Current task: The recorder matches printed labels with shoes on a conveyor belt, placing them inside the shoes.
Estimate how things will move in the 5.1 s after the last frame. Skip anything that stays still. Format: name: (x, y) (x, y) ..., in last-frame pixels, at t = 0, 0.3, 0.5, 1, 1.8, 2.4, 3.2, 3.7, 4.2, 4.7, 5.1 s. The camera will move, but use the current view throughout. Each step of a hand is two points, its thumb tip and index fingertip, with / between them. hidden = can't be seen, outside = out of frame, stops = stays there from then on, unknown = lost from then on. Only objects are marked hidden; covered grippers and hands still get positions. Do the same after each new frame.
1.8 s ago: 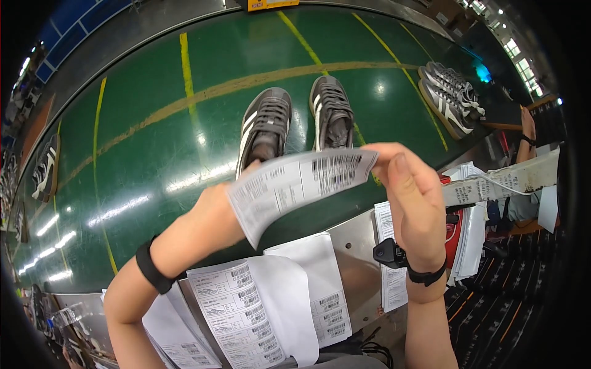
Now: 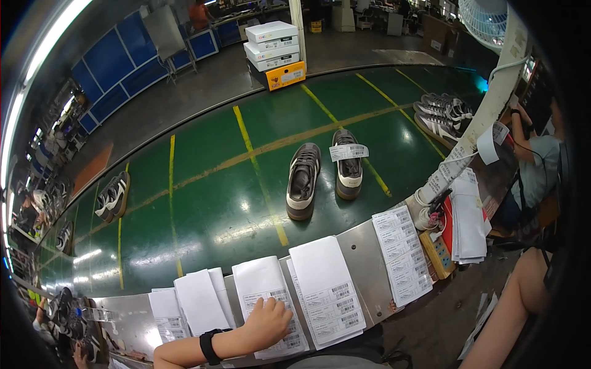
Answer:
grey sneaker with white stripes: (303, 180) (303, 180) (303, 180) (303, 180) (303, 180) (316, 175) (365, 159) stops
left hand: (288, 333)/(283, 318) (286, 334)/(282, 319) (284, 335)/(281, 319) (286, 342)/(281, 315) (283, 336)/(279, 313) (280, 327)/(281, 295) (276, 320)/(274, 295) (269, 319)/(271, 289) (260, 317)/(264, 293) (267, 317)/(265, 293) (267, 318)/(269, 295)

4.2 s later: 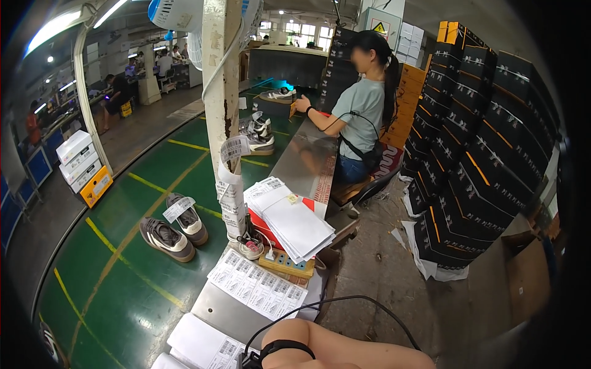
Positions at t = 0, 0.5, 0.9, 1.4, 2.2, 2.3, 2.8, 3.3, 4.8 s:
grey sneaker with white stripes: hidden hidden hidden hidden hidden hidden (61, 303) (104, 302) (152, 249)
grey sneaker with white stripes: hidden hidden hidden hidden hidden hidden (60, 327) (101, 325) (115, 318)
right hand: outside outside (432, 272)/(468, 213) (352, 242)/(426, 196) outside/(211, 364) (234, 362)/(208, 352) (230, 347)/(221, 338) (140, 307)/(132, 300) (123, 316)/(113, 306)

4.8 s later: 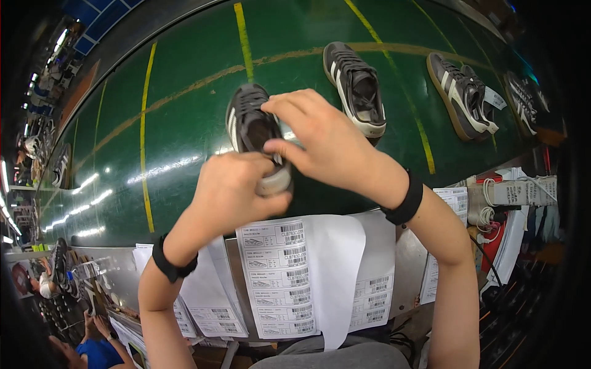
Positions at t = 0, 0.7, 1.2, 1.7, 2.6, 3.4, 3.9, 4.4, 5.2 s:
grey sneaker with white stripes: (356, 90) (356, 90) (356, 90) (356, 90) (356, 90) (356, 90) (372, 145) (364, 225) (294, 138)
grey sneaker with white stripes: (257, 134) (281, 174) (291, 161) (291, 161) (291, 161) (311, 109) (359, 102) stops
white barcode label: hidden hidden (215, 308) (228, 333) outside (428, 19) (348, 6) (340, 58) (288, 43)
mostly empty label sheet: (211, 291) (211, 291) (202, 278) (176, 294) (173, 287) (207, 301) stops
left hand: (280, 197)/(261, 185) (295, 254)/(282, 237) (202, 298)/(182, 290) (188, 346)/(172, 318) (150, 301)/(151, 287) (303, 165)/(292, 155) (371, 228)/(359, 134) (377, 312)/(369, 236) (307, 206)/(288, 195)
right hand: (280, 141)/(276, 115) (305, 133)/(307, 128) (299, 306)/(287, 291) (245, 335)/(237, 308) (454, 343)/(494, 310) (427, 83)/(447, 36) (382, 99)/(367, 37) (359, 164)/(352, 83) (295, 144)/(306, 63)

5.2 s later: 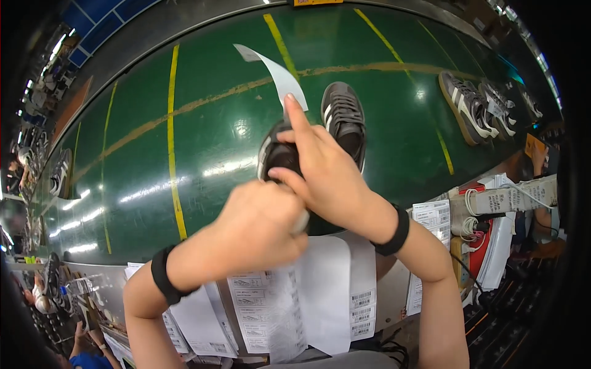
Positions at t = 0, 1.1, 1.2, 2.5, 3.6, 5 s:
grey sneaker with white stripes: (282, 166) (306, 139) (306, 135) (399, 170) stops
white barcode label: (275, 74) (266, 73) (275, 75) (461, 172) stops
left hand: (296, 232)/(277, 221) (309, 188)/(304, 173) (306, 187)/(301, 171) (260, 269)/(247, 232) (262, 293)/(266, 267) (285, 328)/(268, 302)
right hand: (283, 174)/(293, 98) (317, 128)/(298, 85) (329, 125)/(317, 86) (289, 368)/(281, 342) (353, 320)/(359, 302) (388, 312)/(388, 301)

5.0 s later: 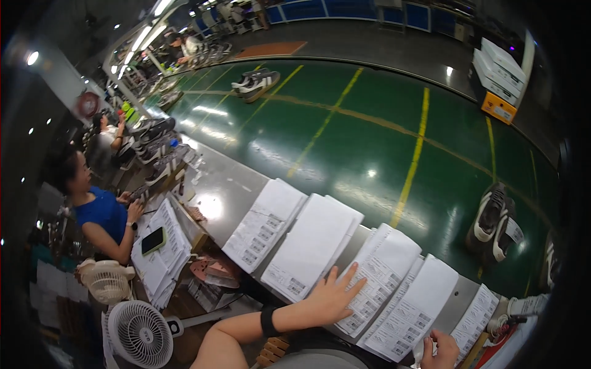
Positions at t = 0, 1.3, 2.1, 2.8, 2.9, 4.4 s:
stack of barcode label sheets: (377, 280) (377, 280) (377, 280) (388, 282) (381, 278) (383, 355)
left hand: (348, 310)/(363, 279) (372, 295)/(370, 251) (375, 293)/(364, 259) (376, 286)/(369, 261) (366, 283)/(363, 261) (387, 355)/(397, 312)
right hand: (429, 340)/(433, 334) (379, 328)/(392, 302) (383, 321)/(398, 296) (380, 324)/(402, 295) (375, 322)/(399, 292) (399, 355)/(417, 329)

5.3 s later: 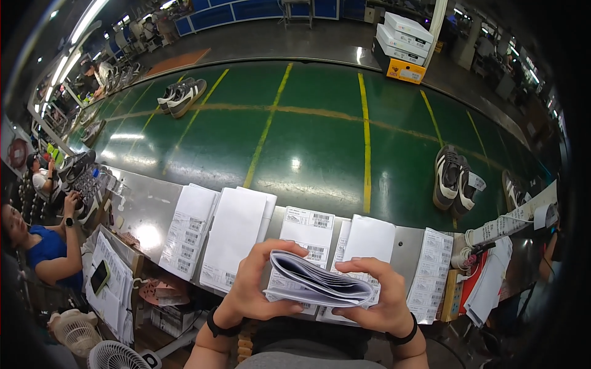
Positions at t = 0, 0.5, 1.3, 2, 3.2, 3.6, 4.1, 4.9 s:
stack of barcode label sheets: (319, 281) (318, 280) (309, 245) (319, 255) (305, 254) stops
left hand: (308, 307)/(295, 248) (313, 295)/(290, 247) (292, 215)/(287, 196) (310, 223)/(301, 202) (299, 240)/(285, 220) (271, 277)/(263, 251) (284, 292)/(280, 264) (309, 311)/(317, 283)
right hand: (334, 305)/(343, 268) (329, 297)/(344, 268) (323, 289)/(326, 274) (360, 264)/(354, 253) (365, 279)/(376, 250) outside outside unknown

